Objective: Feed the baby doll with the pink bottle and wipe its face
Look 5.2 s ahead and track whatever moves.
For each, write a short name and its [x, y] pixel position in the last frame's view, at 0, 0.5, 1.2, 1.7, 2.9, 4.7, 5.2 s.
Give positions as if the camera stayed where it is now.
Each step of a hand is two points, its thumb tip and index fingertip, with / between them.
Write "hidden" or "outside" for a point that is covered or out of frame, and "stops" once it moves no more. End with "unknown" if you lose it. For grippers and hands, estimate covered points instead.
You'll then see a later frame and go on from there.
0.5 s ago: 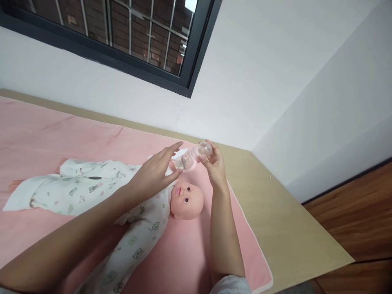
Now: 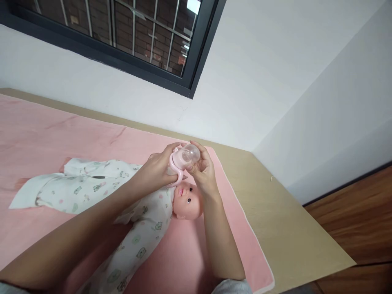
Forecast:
pink baby bottle with handles: [178, 161] [176, 164] [175, 167] [174, 166] [172, 167] [146, 139] [142, 145]
clear bottle cap: [191, 154] [189, 159] [189, 161] [188, 162] [187, 164] [209, 171] [210, 170]
left hand: [176, 173]/[182, 146] [172, 177]/[180, 165] [166, 177]/[178, 164] [162, 177]/[176, 163] [160, 176]/[174, 165] [156, 146]/[146, 136] [145, 149]/[140, 142]
right hand: [185, 165]/[190, 141] [182, 165]/[188, 147] [183, 169]/[187, 150] [183, 170]/[186, 152] [181, 169]/[182, 152] [207, 170]/[213, 165] [209, 168]/[213, 166]

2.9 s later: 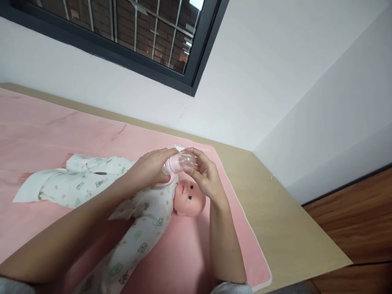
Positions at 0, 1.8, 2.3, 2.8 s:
pink baby bottle with handles: [173, 165] [148, 137] [143, 143] [140, 143]
clear bottle cap: [188, 162] [210, 170] stops
left hand: [162, 173]/[175, 163] [157, 144]/[147, 133] [147, 147]/[142, 139] [142, 151]/[137, 136]
right hand: [182, 167]/[184, 150] [207, 169]/[213, 163] stops

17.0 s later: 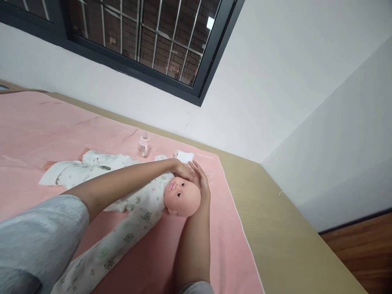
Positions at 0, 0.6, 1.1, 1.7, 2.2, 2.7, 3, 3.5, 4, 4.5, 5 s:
baby doll in white printed pajamas: [135, 196] [135, 198] [129, 186] stops
white wipe: [185, 156] [185, 156] [185, 156] [187, 169] [183, 162] [175, 161] [168, 158] [172, 175] [173, 177] [171, 179] [171, 185]
right hand: [196, 167]/[194, 161] [195, 169]/[192, 164] [192, 167]/[190, 160] [193, 166]/[195, 164] [191, 161]/[190, 156] [181, 158]/[185, 147] [179, 157]/[181, 148] [189, 168]/[189, 165] [189, 171]/[189, 168] stops

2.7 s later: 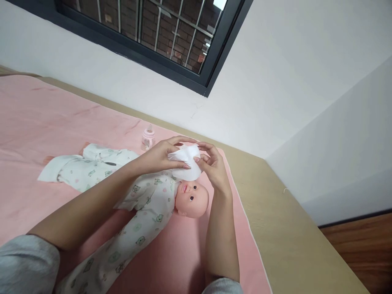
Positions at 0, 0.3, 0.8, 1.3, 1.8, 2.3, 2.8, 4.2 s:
white wipe: [186, 161] [179, 158] [181, 174] [182, 177] [180, 179] [180, 185] [182, 190] [184, 190]
left hand: [190, 168]/[192, 161] [188, 159]/[183, 158] [183, 174]/[175, 172] [182, 177]/[174, 175] [177, 179]/[171, 176] [168, 181]/[171, 184] [170, 183]/[173, 186] [171, 183]/[175, 189]
right hand: [193, 157]/[197, 145] [191, 156]/[192, 145] [197, 165]/[196, 161] [196, 168]/[195, 165] stops

